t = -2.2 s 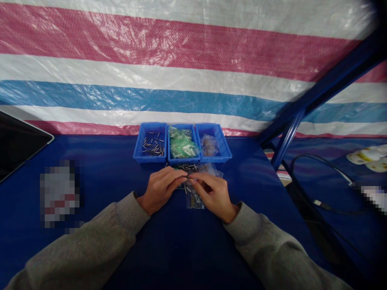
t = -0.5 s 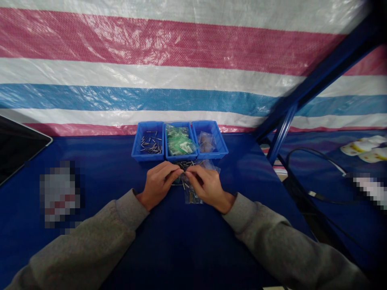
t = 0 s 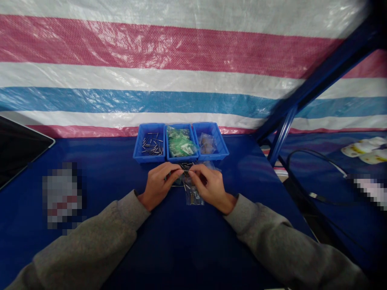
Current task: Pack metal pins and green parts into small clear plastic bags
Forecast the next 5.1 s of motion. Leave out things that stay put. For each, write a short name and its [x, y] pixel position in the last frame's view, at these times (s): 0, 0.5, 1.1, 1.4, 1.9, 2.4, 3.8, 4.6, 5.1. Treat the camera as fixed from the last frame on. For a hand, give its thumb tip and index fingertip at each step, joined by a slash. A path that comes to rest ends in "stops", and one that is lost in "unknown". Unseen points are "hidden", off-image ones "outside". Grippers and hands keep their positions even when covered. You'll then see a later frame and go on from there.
left hand: [182, 173]/[182, 173] [182, 175]/[184, 173] [179, 173]/[183, 170] [179, 174]/[182, 170] [179, 173]/[181, 171] [181, 174]/[185, 168] [184, 176]/[184, 168] [180, 175]/[178, 174] [167, 164]/[167, 164]

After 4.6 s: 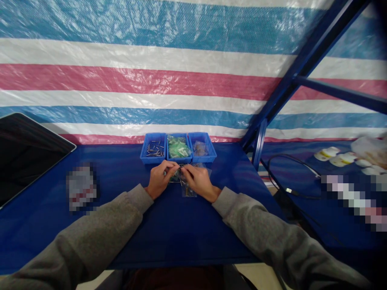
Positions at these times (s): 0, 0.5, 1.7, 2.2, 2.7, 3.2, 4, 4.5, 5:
left hand: [178, 169]/[176, 170] [168, 160]/[168, 160] [173, 165]/[177, 164] [176, 165]/[178, 163] [178, 166]/[179, 164] [179, 168]/[179, 167] [178, 167]/[178, 168] [178, 168]/[178, 168] [178, 169]/[181, 166]
right hand: [183, 171]/[182, 174] [184, 170]/[183, 174] [177, 182]/[177, 180] [183, 171]/[182, 172] [186, 168]/[181, 167] [187, 166]/[183, 165] [187, 167]/[183, 169] [187, 167]/[184, 169] [184, 168]/[183, 172]

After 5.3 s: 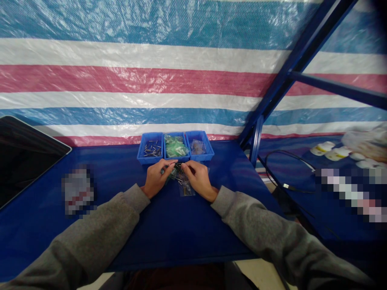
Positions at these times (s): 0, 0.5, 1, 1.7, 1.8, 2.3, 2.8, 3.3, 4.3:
small clear bag of green parts: [172, 174] [172, 174] [172, 174] [172, 174] [172, 174] [172, 174] [169, 171] [176, 161] [179, 168]
left hand: [174, 167]/[176, 163] [174, 167]/[177, 161] [173, 167]/[177, 164] [155, 148]/[153, 140] [158, 152]/[158, 145] [171, 176]/[164, 172] [159, 176]/[154, 179] [170, 160]/[171, 160] [176, 170]/[178, 169]
right hand: [184, 165]/[182, 171] [185, 165]/[183, 170] [184, 166]/[181, 168] [178, 175]/[177, 174] [175, 179]/[175, 176] [176, 181]/[175, 177] [176, 178]/[176, 177] [190, 166]/[187, 155] [183, 169]/[182, 169]

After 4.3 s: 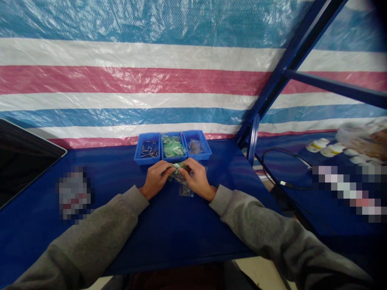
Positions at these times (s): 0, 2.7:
left hand: [174, 170]/[175, 169] [185, 170]/[172, 160]

